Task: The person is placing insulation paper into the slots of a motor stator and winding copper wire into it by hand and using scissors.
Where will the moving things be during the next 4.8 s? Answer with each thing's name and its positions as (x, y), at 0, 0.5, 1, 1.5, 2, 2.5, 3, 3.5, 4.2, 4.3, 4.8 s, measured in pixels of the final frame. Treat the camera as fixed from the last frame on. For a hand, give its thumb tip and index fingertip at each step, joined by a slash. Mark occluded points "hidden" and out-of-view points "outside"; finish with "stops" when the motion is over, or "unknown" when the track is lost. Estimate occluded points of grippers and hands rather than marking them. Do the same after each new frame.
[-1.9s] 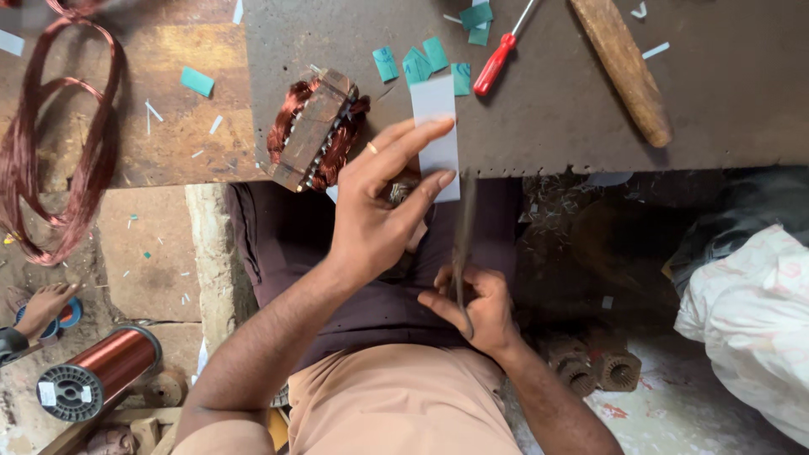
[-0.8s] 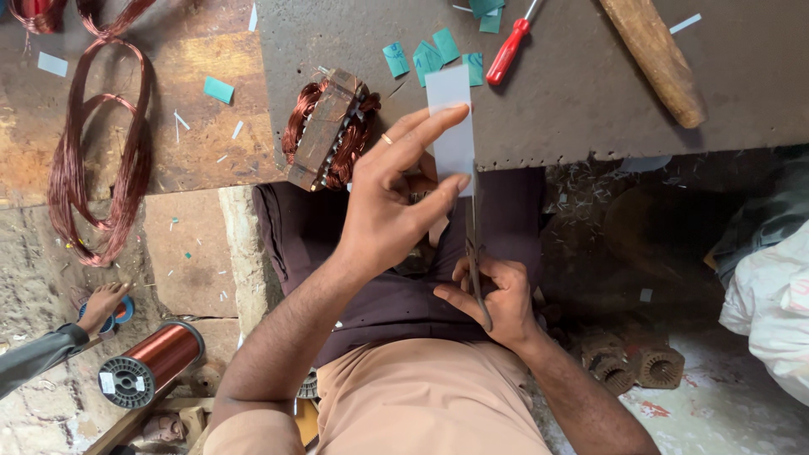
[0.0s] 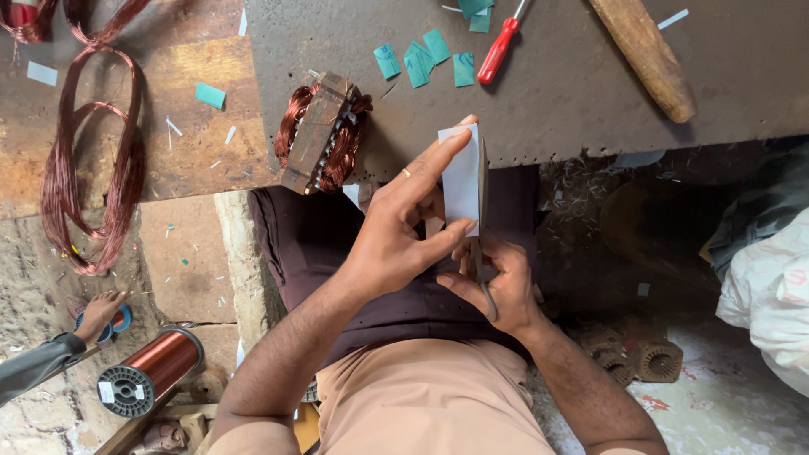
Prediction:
large metal scissors: (480, 230) (484, 224) (474, 210) (466, 164) (467, 163) (467, 164) (468, 163) (469, 160) (473, 165) (485, 170) (626, 141)
white insulation paper rectangle: (461, 178) (455, 149) (424, 128) (440, 104) (440, 103) (441, 98) (449, 95) (457, 92) (458, 96) (473, 108) (497, 174)
thin white paper sliver: hidden (477, 121) (380, 95) (376, 83) (369, 80) (365, 71) (376, 39) (382, 66) (391, 59) (403, 71) (395, 152)
left hand: (465, 233)/(465, 130) (465, 192)/(414, 89) (457, 119)/(452, 104) (461, 93)/(464, 70) (456, 92)/(460, 70) (446, 90)/(457, 66) (444, 88)/(460, 66) (454, 88)/(464, 64) (461, 97)/(464, 64) (470, 99)/(474, 75) (466, 152)/(472, 137)
right hand: (440, 278)/(462, 264) (443, 277)/(458, 260) (439, 257)/(449, 238) (429, 220)/(448, 205) (427, 221)/(446, 201) (429, 222)/(445, 204) (428, 220)/(445, 207) (430, 220)/(444, 208) (435, 221)/(448, 210) (444, 223)/(456, 210) (513, 175)/(538, 156)

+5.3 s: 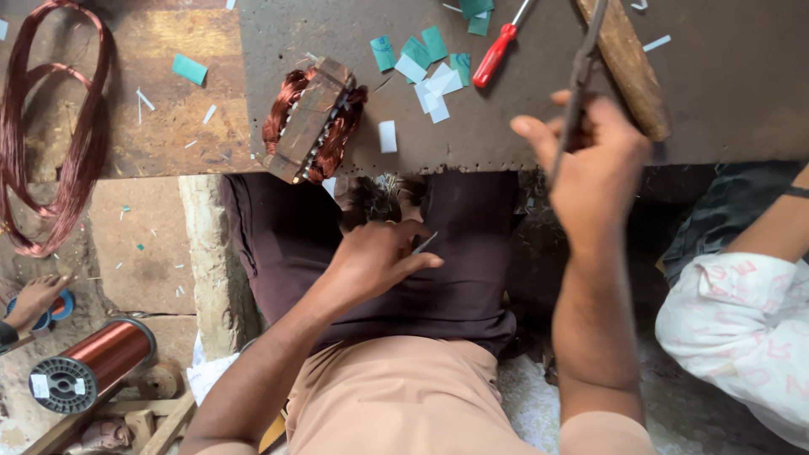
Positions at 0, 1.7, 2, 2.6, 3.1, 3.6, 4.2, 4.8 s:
small copper wire coil: hidden hidden outside (403, 258) (425, 265) (422, 264) (437, 273) (419, 264)
right hand: (525, 121)/(566, 97) (412, 162)/(450, 88) (441, 141)/(473, 85) (451, 231)/(432, 216) (466, 241)/(452, 230) (464, 251)/(450, 236) (483, 261)/(464, 253) (487, 283)/(486, 272)

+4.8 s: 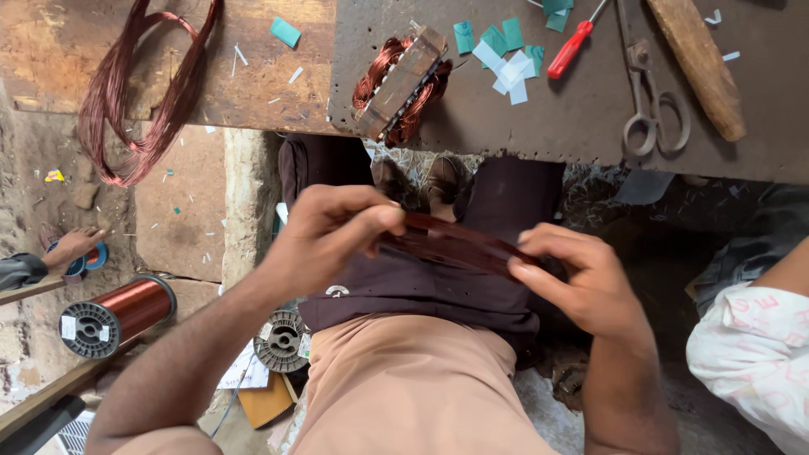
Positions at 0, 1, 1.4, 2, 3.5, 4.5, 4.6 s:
small copper wire coil: (455, 245) (470, 222) (454, 212) (542, 201) (462, 121) (464, 135) (466, 134)
motor stator with copper windings: (401, 87) (401, 87) (401, 87) (401, 87) (424, 104) (408, 108) (408, 108)
left hand: (390, 215)/(395, 233) (394, 192)/(400, 221) (416, 178)/(422, 213) (298, 106)/(320, 90) (392, 86)/(404, 71) (399, 86)/(395, 73) (401, 84)/(395, 73)
right hand: (516, 270)/(515, 261) (567, 236)/(547, 232) (462, 247)/(471, 223) (521, 224)/(532, 218) (447, 127)/(460, 121) (541, 121)/(541, 101) (526, 118)/(518, 97)

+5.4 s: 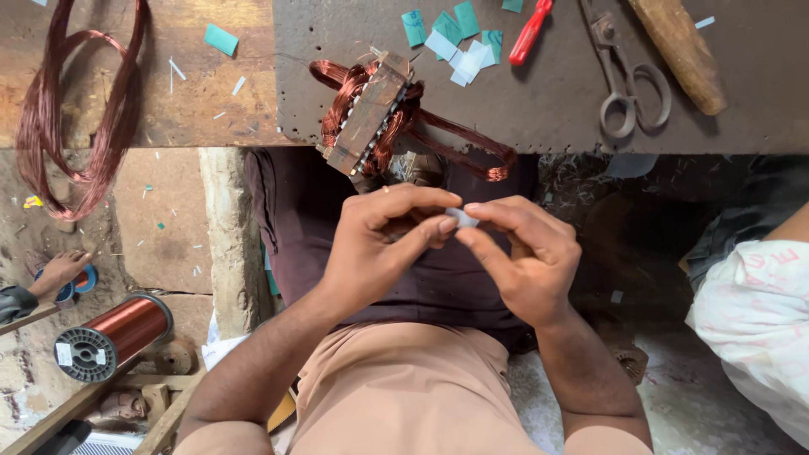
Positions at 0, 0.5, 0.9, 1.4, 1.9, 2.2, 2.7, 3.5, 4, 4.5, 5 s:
small copper wire coil: (436, 130) (436, 130) (440, 114) (445, 111) (451, 113) (446, 119) (447, 125) (429, 139) (427, 151) stops
motor stator with copper windings: (370, 115) (370, 115) (379, 111) (380, 108) (378, 108) (374, 109) (381, 110) (405, 89) (401, 94) (398, 93) (391, 96)
small white paper piece: (461, 219) (440, 189) hidden hidden hidden hidden hidden hidden hidden hidden hidden
left hand: (451, 223)/(457, 200) (328, 203)/(318, 193) (340, 97)/(334, 65) (360, 87)/(354, 84) (357, 87)/(350, 86) (359, 83)/(345, 85) (292, 39)/(302, 37) (361, 72)/(372, 60) (354, 100)/(366, 95) (343, 97)/(373, 87) (337, 99)/(366, 88)
right hand: (465, 231)/(473, 210) (453, 192)/(457, 191) (414, 131)/(418, 124) (413, 128)/(420, 124) (414, 131)/(413, 122) (418, 147)/(405, 132) (363, 187)/(383, 158) (432, 130)/(454, 105) (429, 134)/(431, 118) (433, 133)/(430, 115) (423, 126)/(422, 110)

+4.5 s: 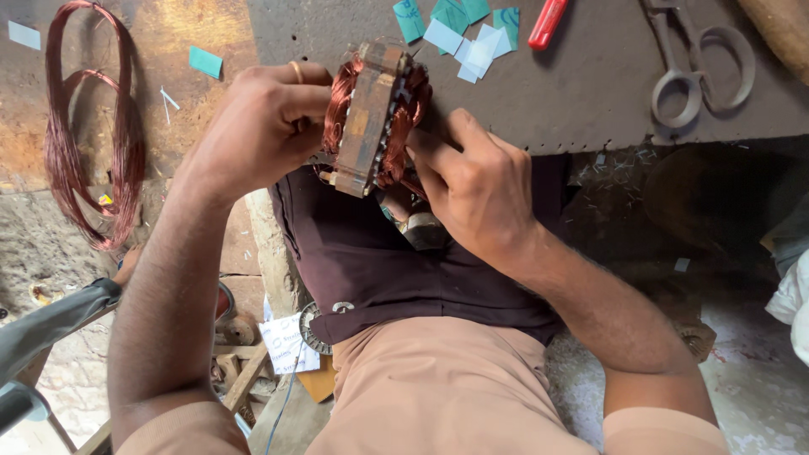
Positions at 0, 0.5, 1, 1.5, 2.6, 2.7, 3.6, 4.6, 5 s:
small copper wire coil: (407, 179) (404, 185) (400, 202) (414, 214) (414, 214) (414, 214) (407, 197) (403, 200) (422, 201)
motor stator with copper windings: (372, 119) (364, 123) (376, 130) (378, 133) (378, 133) (378, 133) (376, 122) (363, 117) (388, 138)
small white paper piece: hidden hidden (488, 51) (490, 83) (430, 189) (411, 168) hidden (397, 184) (374, 210)
left hand: (318, 122)/(348, 110) (313, 124)/(342, 110) (364, 110)/(367, 93) (302, 108)/(287, 73) (280, 230)/(288, 233) (189, 186)/(206, 178) (334, 95)/(338, 84) (326, 118)/(328, 92) (387, 103)/(348, 91)
right hand: (419, 155)/(413, 138) (405, 152)/(401, 136) (413, 176)/(400, 162) (454, 139)/(477, 95) (445, 202)/(450, 197) (423, 175)/(430, 163) (406, 158)/(411, 155) (391, 206)/(386, 150) (475, 231)/(455, 227)

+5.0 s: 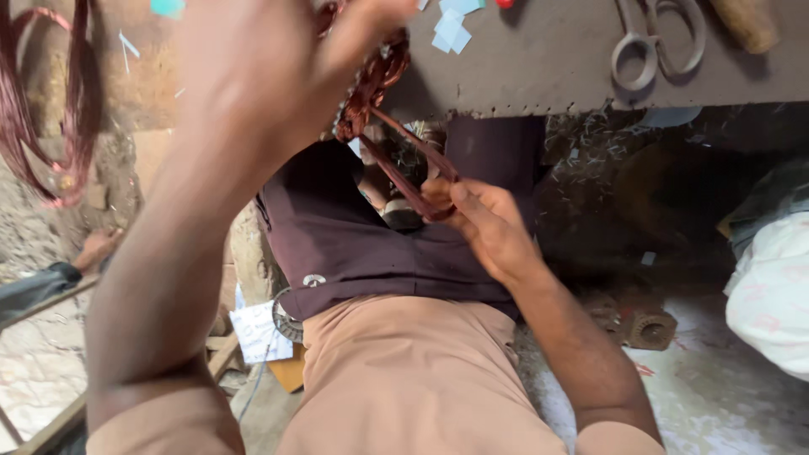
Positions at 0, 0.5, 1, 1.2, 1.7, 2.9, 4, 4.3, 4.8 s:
small copper wire coil: (404, 162) (414, 145) (457, 123) (462, 115) (467, 116) (502, 108) (414, 110) (411, 109) (418, 99)
motor stator with copper windings: (369, 70) (331, 54) (307, 93) (302, 94) (296, 77) (296, 77) (325, 91) (323, 89) (337, 86)
left hand: (368, 28)/(329, 18) outside (234, 79)/(212, 22) (316, 63)/(330, 22) unknown
right hand: (457, 189)/(437, 186) (501, 213)/(484, 208) (545, 162)/(556, 142) (553, 146)/(563, 134) (559, 165)/(567, 152) (487, 143)/(469, 129) (378, 127)/(368, 125) (374, 122)/(371, 124) (380, 119)/(382, 113)

